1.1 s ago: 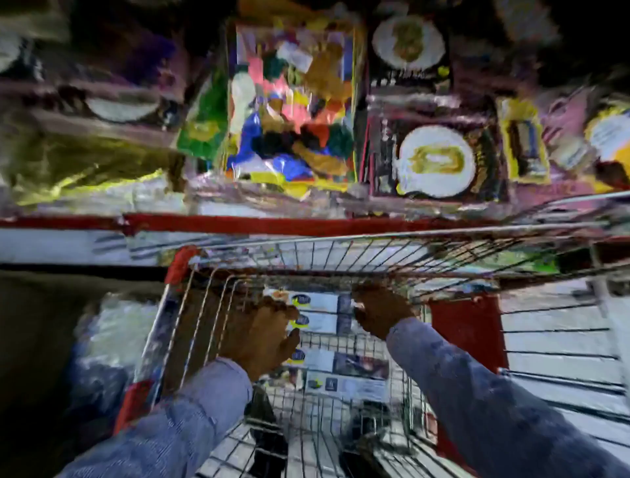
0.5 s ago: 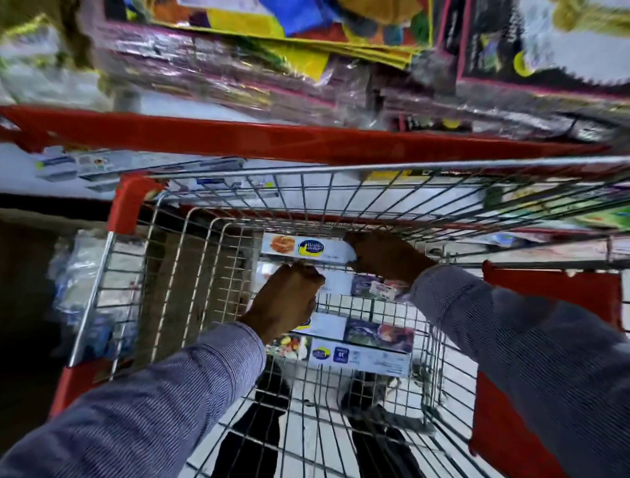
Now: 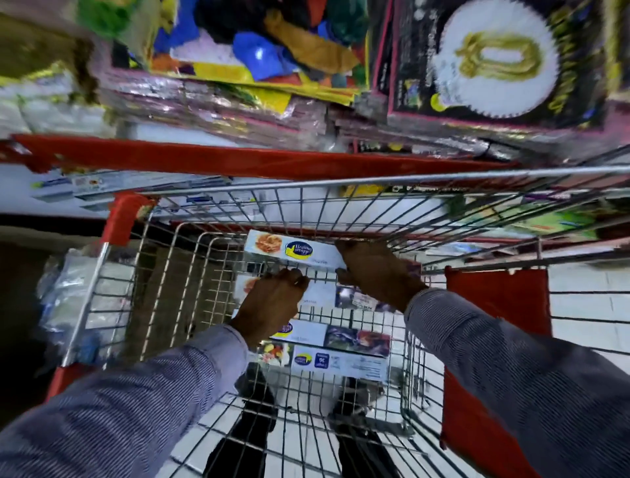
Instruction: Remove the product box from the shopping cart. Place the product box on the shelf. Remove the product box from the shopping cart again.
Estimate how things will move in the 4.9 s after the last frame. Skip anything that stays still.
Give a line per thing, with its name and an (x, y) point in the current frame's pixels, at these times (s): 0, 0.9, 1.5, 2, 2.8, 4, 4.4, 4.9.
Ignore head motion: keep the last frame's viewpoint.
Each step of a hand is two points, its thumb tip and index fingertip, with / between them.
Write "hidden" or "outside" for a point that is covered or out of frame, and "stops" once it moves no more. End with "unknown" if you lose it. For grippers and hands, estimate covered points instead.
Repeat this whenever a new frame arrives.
long light-blue cling film box: (320, 336) (320, 336) (320, 336) (320, 336) (320, 336) (320, 336) (310, 336) (318, 298)

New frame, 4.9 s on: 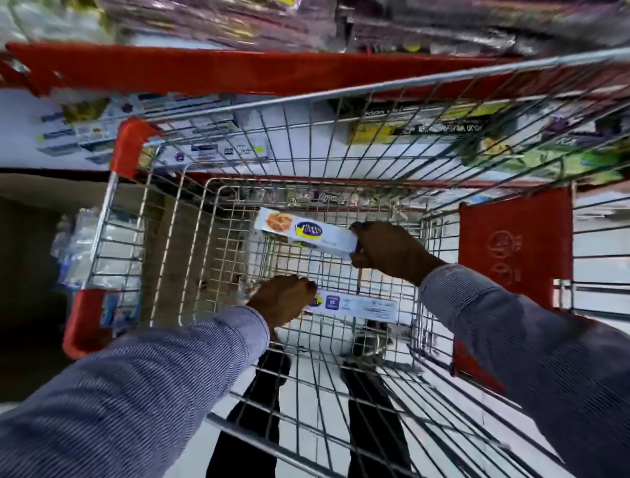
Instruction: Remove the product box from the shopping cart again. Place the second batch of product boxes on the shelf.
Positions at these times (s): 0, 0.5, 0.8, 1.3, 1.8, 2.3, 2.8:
long light-blue cling film box: (330, 238) (307, 125) hidden hidden hidden hidden hidden
long light-blue cling film box: (325, 303) (324, 258) hidden hidden hidden hidden hidden
left hand: (303, 298)/(307, 284) (276, 279)/(280, 240) unknown
right hand: (351, 256)/(354, 229) (355, 168)/(353, 119) unknown

